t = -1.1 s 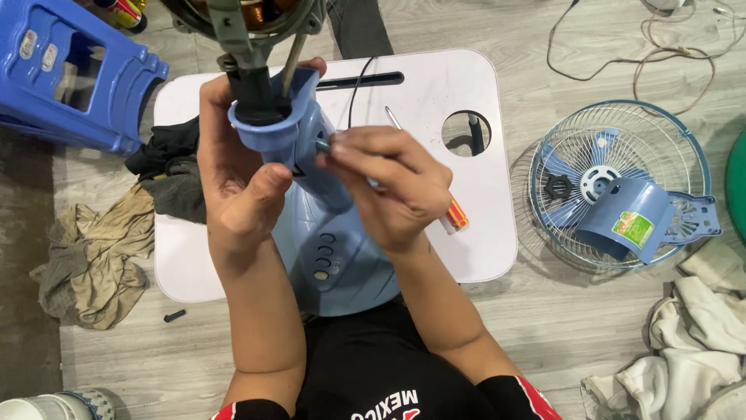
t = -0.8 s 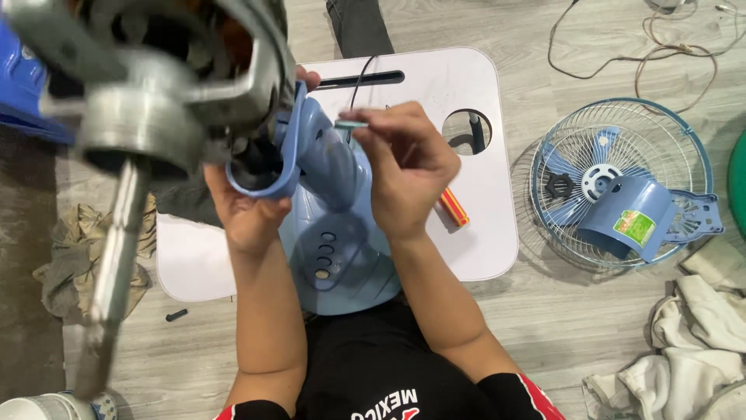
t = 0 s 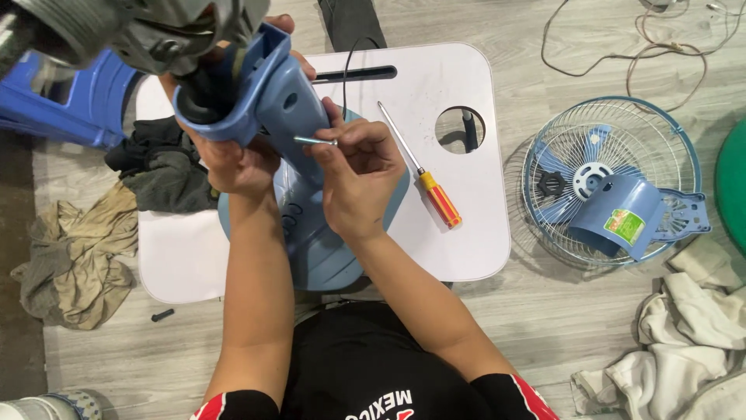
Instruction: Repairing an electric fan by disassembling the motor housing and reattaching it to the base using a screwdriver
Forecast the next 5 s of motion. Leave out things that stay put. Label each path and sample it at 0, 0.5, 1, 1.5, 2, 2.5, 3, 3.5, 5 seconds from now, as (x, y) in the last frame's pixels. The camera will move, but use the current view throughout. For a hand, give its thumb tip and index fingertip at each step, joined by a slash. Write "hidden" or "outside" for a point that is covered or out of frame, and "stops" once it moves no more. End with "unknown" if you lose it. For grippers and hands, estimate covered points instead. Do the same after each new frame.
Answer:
blue fan stand with exposed motor: (294, 138) (293, 136) (289, 136) (285, 143) (278, 159) (271, 162) stops
silver metal bolt: (316, 141) (315, 127) (305, 112) (297, 110) (296, 115) (300, 118) (300, 115) (300, 109) (286, 114)
left hand: (238, 144)/(182, 41) (210, 117)/(214, 22) (220, 136)/(182, 39) (221, 138)/(207, 37) (227, 146)/(217, 49) (229, 145)/(224, 56) (230, 136)/(224, 51) (237, 136)/(231, 53) (233, 133)/(218, 49)
right hand: (316, 151)/(348, 143) (314, 147)/(343, 127) (291, 132)/(325, 134) (290, 122)/(307, 128) (295, 122)/(305, 135) (305, 138)/(310, 126) (311, 126)/(310, 120) (305, 136)/(314, 118) (291, 136)/(303, 125)

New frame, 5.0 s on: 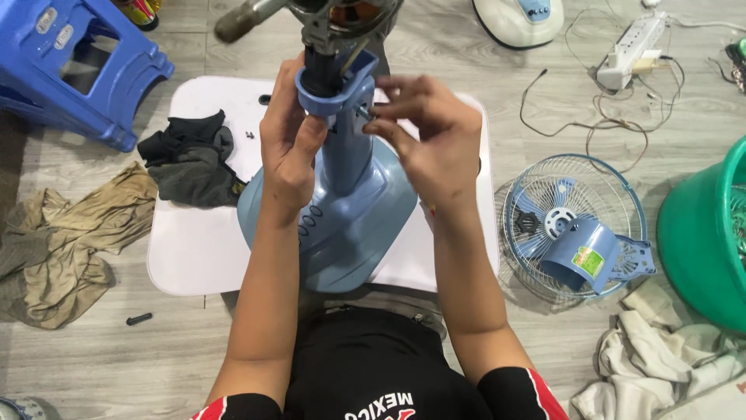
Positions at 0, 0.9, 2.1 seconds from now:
right hand: (363, 131)/(378, 123) (373, 116)/(372, 155) (377, 118)/(384, 131)

